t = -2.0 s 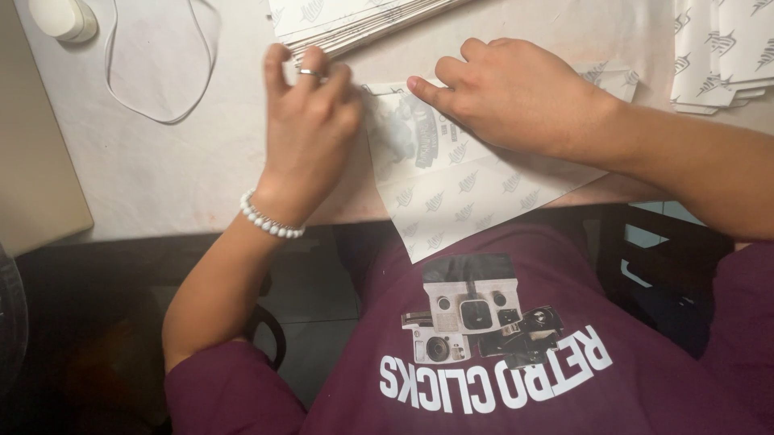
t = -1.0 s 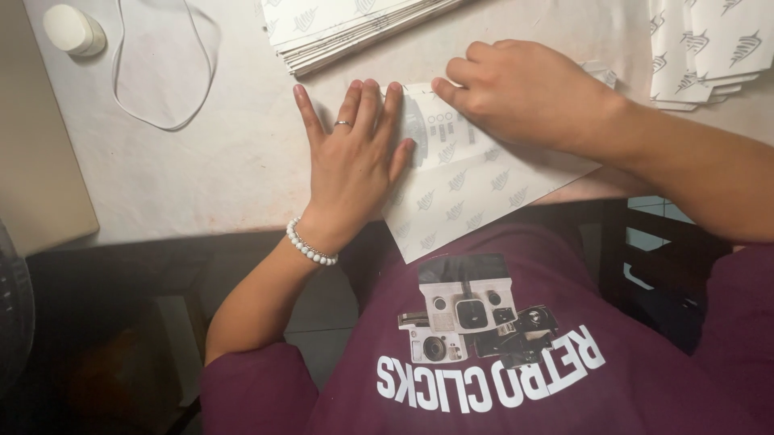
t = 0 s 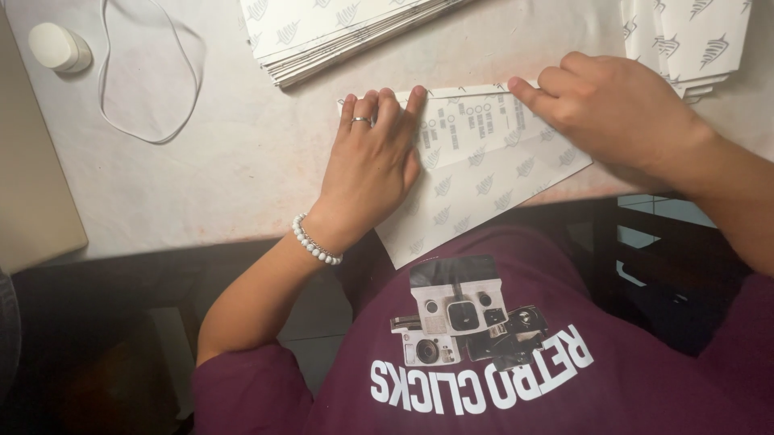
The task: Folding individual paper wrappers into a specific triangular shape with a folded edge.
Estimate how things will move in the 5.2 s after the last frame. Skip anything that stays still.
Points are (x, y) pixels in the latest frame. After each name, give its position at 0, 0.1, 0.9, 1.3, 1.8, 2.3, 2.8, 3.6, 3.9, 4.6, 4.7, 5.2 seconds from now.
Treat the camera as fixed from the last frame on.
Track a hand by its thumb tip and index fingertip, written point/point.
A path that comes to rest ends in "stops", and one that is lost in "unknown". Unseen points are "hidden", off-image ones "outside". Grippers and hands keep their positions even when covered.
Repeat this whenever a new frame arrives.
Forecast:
white leaf-print paper wrapper: (460, 160) (461, 160) (460, 158) (462, 157) (463, 159) (464, 157) (470, 157) (510, 115) (491, 60) (548, 113) (546, 116) (484, 87)
left hand: (409, 145)/(417, 92) (410, 147)/(418, 92) (420, 141)/(435, 94) (418, 142)/(447, 89) (428, 133)/(456, 88) (428, 133)/(467, 81) (433, 133)/(467, 84) (454, 95)/(440, 93) (407, 102)/(401, 79) (381, 152)/(311, 49) (402, 116)/(381, 71) (361, 109)/(368, 102)
right hand: (587, 95)/(516, 81) (577, 94)/(514, 84) (565, 89)/(547, 83) (546, 83)/(559, 103) (553, 124)/(490, 81) (611, 92)/(565, 71) (574, 101)/(505, 81) (620, 123)/(691, 36) (548, 130)/outside (630, 64)/(570, 10) (590, 61)/(523, 26) (461, 146)/(464, 124)

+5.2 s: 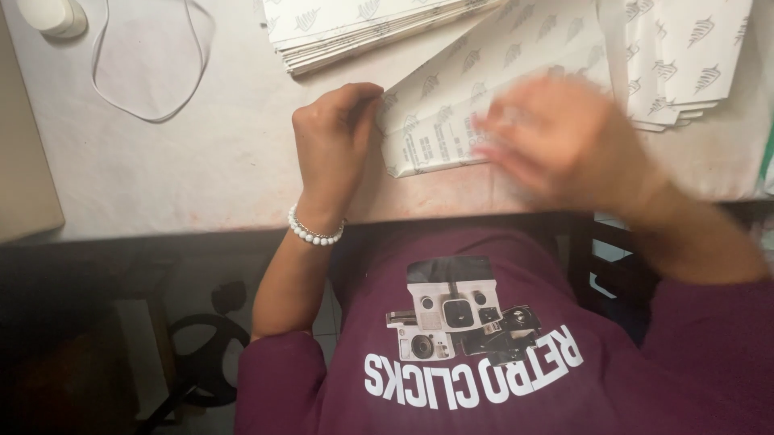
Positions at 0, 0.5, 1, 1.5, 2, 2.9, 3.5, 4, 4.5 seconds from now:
white leaf-print paper wrapper: (496, 87) (532, 101) (540, 116) (532, 112) (528, 115) (522, 117) (525, 113) (529, 115) (527, 109)
left hand: (372, 99)/(380, 92) (411, 153)/(420, 152) (414, 168)/(416, 169) (413, 169)/(411, 172) (413, 168)/(409, 172) (396, 171)/(401, 180) (402, 175)/(420, 166) (397, 176)/(416, 177) (417, 172)/(434, 162)
right hand: (472, 142)/(477, 120) (445, 200)/(444, 168) (465, 186)/(458, 169) (465, 165)/(460, 159) (477, 166)/(472, 159) (549, 89)/(572, 58) (533, 150)/(525, 148) (568, 140)/(554, 146) (513, 167)/(494, 107)

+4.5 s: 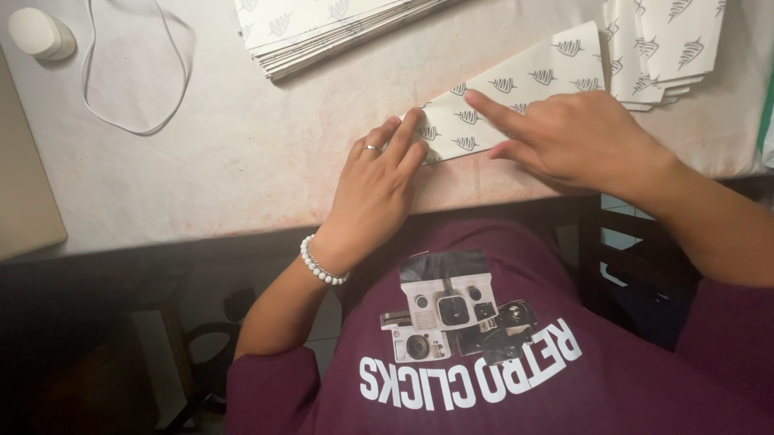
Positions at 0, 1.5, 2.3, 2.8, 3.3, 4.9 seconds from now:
white leaf-print paper wrapper: (502, 97) (455, 117) (468, 101) (587, 41) (642, 7) (642, 7)
white leaf-print paper wrapper: (321, 17) (321, 17) (321, 17) (321, 17) (321, 17) outside
left hand: (400, 168)/(416, 157) (372, 176)/(385, 173) (398, 146)/(385, 138) (483, 165)/(464, 136) (259, 41)/outside outside/(322, 12)
right hand: (495, 157)/(472, 98) (458, 159)/(441, 104) (571, 98)/(582, 62) (596, 39)/outside (427, 25)/outside unknown

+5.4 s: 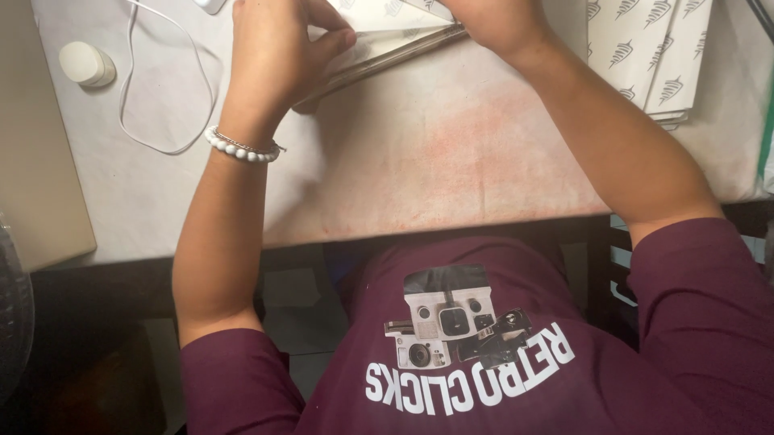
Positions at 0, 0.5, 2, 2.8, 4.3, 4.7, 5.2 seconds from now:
white leaf-print paper wrapper: (387, 14) outside (449, 117) (451, 123) (424, 169) (438, 201) (436, 182)
left hand: (346, 33)/(345, 37) (314, 40)/(260, 12) (348, 146)/(352, 124) (353, 141)/(353, 124) (368, 183)/(378, 163) (358, 200)/(354, 203) (340, 117)/(355, 114)

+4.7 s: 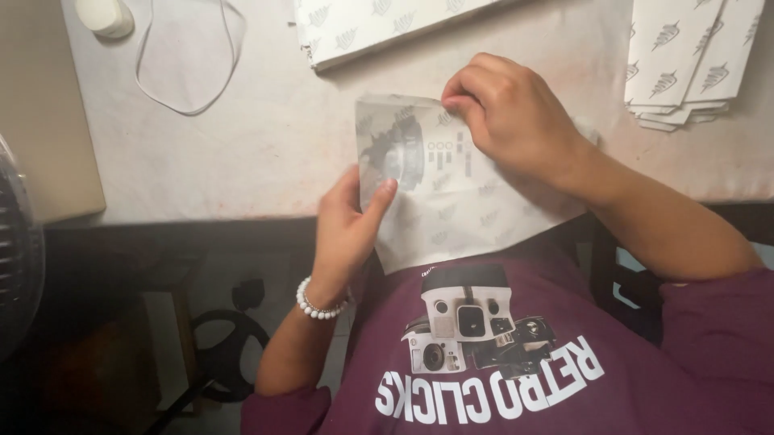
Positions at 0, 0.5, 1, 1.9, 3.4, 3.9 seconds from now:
white leaf-print paper wrapper: (466, 179) (460, 162) (460, 162) (456, 169) (463, 156) (463, 159)
left hand: (383, 172)/(379, 176) (367, 86)/(383, 84) (365, 80)/(371, 98) (360, 85)/(367, 105) (380, 131)/(418, 89) (405, 127)/(417, 94)
right hand: (449, 98)/(453, 105) (437, 83)/(443, 89) (473, 94)/(465, 110) (445, 103)/(406, 93) (574, 129)/(499, 92) (563, 149)/(471, 84)

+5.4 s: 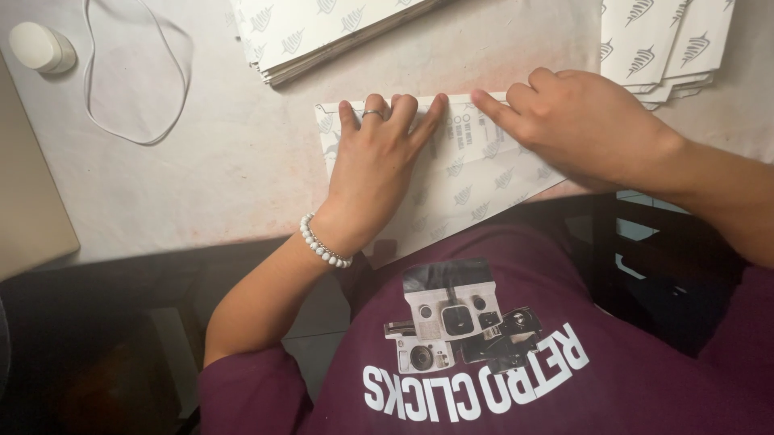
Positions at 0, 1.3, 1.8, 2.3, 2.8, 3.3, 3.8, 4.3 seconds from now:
white leaf-print paper wrapper: (441, 167) (451, 163) (485, 159) (467, 134) (494, 133) (467, 116) (467, 116) (475, 107)
left hand: (388, 141)/(438, 98) (428, 128)/(439, 92) (435, 138)/(445, 128) (376, 218)/(337, 134) (350, 130)/(356, 118) (327, 130)/(335, 125) (312, 133)/(318, 125) (323, 130)/(331, 111)
right hand: (547, 135)/(481, 92) (583, 111)/(600, 55) (544, 90)/outside (548, 146)/outside (496, 93)/(415, 53) (412, 225)/(411, 200) (532, 73)/outside (535, 81)/outside

